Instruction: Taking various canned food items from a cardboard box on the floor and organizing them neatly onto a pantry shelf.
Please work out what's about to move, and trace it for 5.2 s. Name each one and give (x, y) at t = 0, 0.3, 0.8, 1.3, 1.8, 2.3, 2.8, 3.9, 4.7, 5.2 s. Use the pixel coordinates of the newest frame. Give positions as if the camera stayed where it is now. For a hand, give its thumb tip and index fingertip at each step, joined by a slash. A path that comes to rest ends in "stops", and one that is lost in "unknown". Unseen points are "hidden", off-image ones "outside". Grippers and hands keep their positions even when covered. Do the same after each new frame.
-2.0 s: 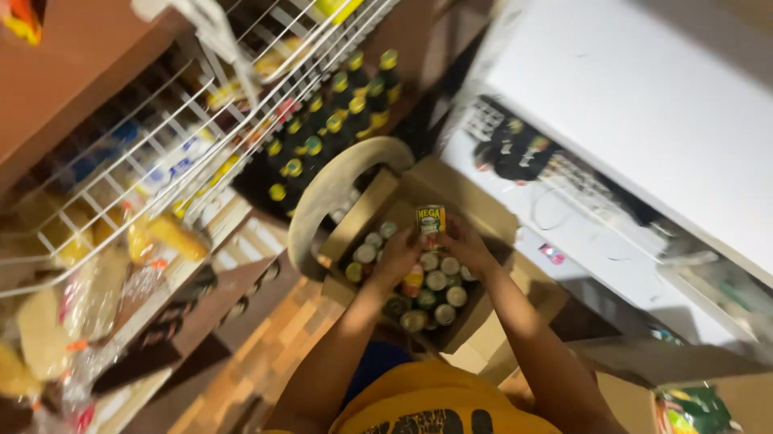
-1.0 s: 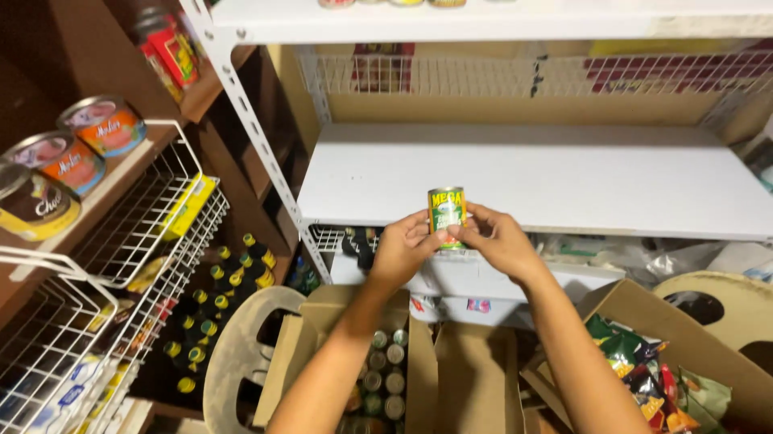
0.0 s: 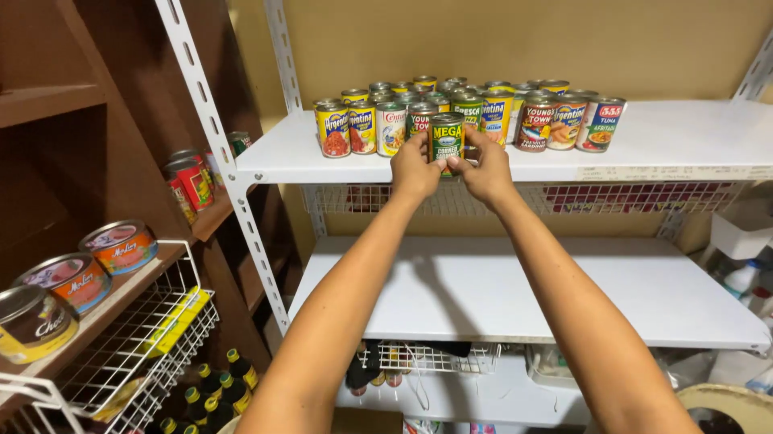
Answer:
green Mega sardines can: (447, 142) (445, 145) (446, 143) (446, 141) (448, 139) (449, 138) (444, 108) stops
left hand: (445, 160)/(436, 135) (442, 163)/(436, 142) (442, 159)/(430, 148) (442, 159)/(427, 151) (442, 156)/(428, 155) (441, 153)/(431, 147) (376, 249)/(364, 231) outside outside outside
right hand: (449, 160)/(461, 126) (449, 163)/(460, 131) (450, 158)/(463, 138) (451, 157)/(462, 139) (448, 155)/(463, 141) (452, 151)/(470, 129) (408, 237)/(408, 222) outside outside outside

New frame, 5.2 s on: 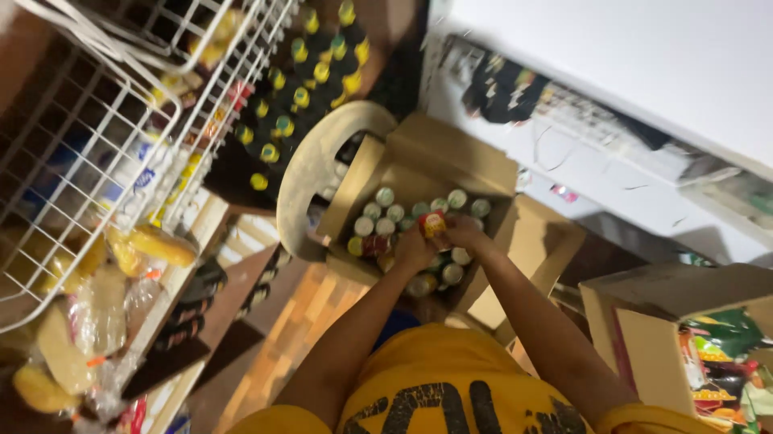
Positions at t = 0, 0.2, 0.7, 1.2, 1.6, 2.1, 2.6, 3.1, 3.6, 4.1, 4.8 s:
red and yellow CDO Karne Norte can: (432, 225) (452, 208) (671, 240) hidden hidden hidden hidden hidden hidden hidden hidden
left hand: (439, 237)/(425, 228) (448, 222)/(439, 199) (589, 213)/(600, 169) outside unknown
right hand: (434, 236)/(432, 230) (450, 218)/(447, 206) (606, 215)/(609, 179) outside unknown

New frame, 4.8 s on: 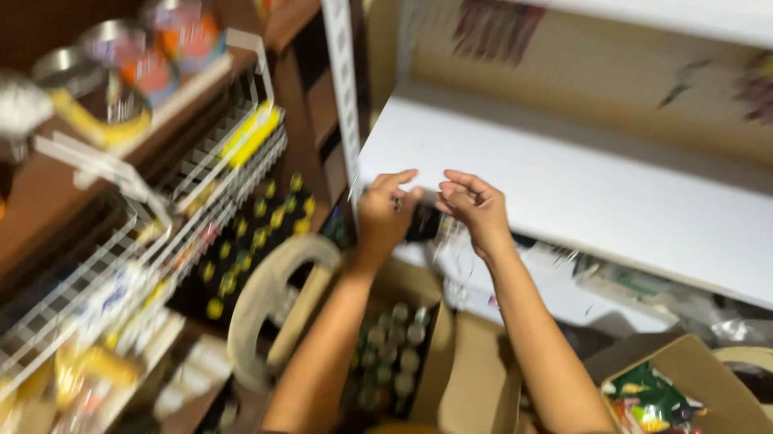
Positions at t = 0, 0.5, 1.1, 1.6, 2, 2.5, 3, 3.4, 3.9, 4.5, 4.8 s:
dark red Young's Town can: hidden hidden (336, 357) (338, 356) (365, 320) (455, 285) (616, 234) (705, 85) outside outside outside
left hand: (418, 191)/(414, 171) (335, 323)/(330, 314) (322, 368)/(320, 354) (340, 371)/(328, 345) (374, 338)/(364, 314) (453, 305)/(450, 290) (560, 247)/(564, 218) (599, 117)/(594, 92) (604, 18)/outside outside outside
right hand: (449, 188)/(447, 174) (371, 310)/(369, 303) (344, 372)/(341, 343) (342, 369)/(344, 346) (368, 323)/(373, 307) (463, 292)/(461, 276) (585, 236)/(586, 200) (625, 105)/(626, 71) (603, 6)/outside outside outside

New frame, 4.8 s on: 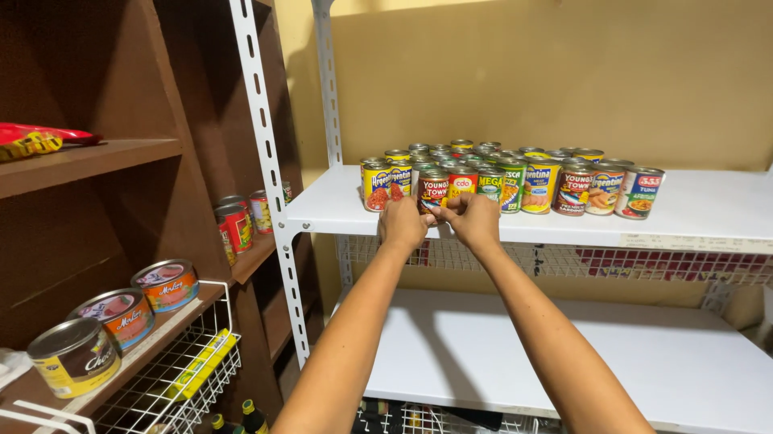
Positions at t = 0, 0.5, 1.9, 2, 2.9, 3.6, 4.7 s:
dark red Young's Town can: (432, 195) (433, 191) (436, 179) stops
yellow Argentina can: (377, 186) (377, 186) (384, 173) (384, 174) (406, 172) stops
left hand: (433, 220)/(419, 205) (433, 213)/(416, 208) (401, 192)/(390, 166) (393, 192)/(370, 159) (408, 192)/(389, 160) (387, 177)/(360, 144) (394, 247)/(380, 208)
right hand: (435, 210)/(452, 206) (438, 202)/(453, 205) (443, 197)/(468, 183) (431, 201)/(456, 189) (428, 190)/(455, 174) (430, 195)/(458, 189) (459, 249)/(480, 234)

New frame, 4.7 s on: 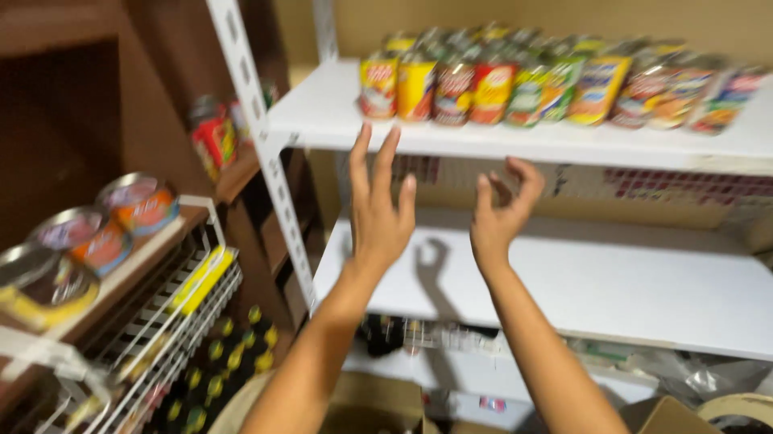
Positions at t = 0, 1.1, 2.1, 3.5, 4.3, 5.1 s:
yellow Argentina can: hidden hidden hidden (363, 385) (447, 219) (481, 94)
left hand: (411, 181)/(395, 132) outside outside (371, 419)/(345, 378) (439, 235)/(429, 220) (474, 117)/(455, 100)
right hand: (481, 182)/(508, 164) outside outside (359, 378)/(363, 375) (449, 231)/(443, 200) (486, 109)/(505, 73)

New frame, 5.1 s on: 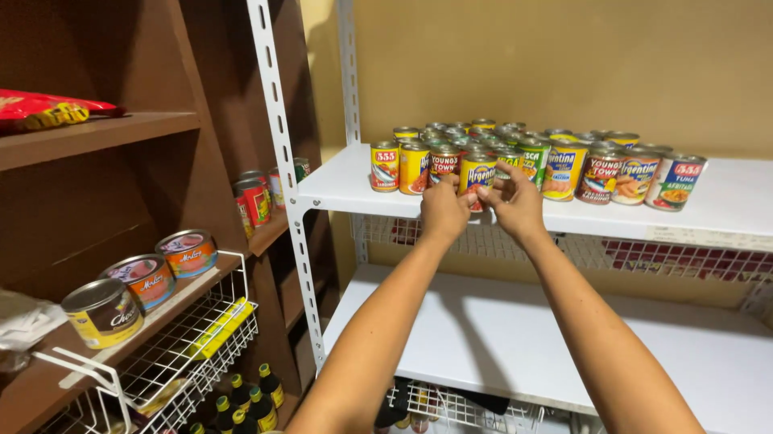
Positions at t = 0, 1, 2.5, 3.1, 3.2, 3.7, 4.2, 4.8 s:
green Young's Town can: hidden hidden hidden hidden hidden hidden outside (376, 423)
left hand: (473, 196)/(459, 184) (473, 188)/(461, 186) outside outside outside outside outside outside/(376, 410)
right hand: (483, 190)/(497, 165) (482, 183)/(492, 171) (387, 430)/(392, 416) outside outside outside outside (380, 430)/(377, 399)

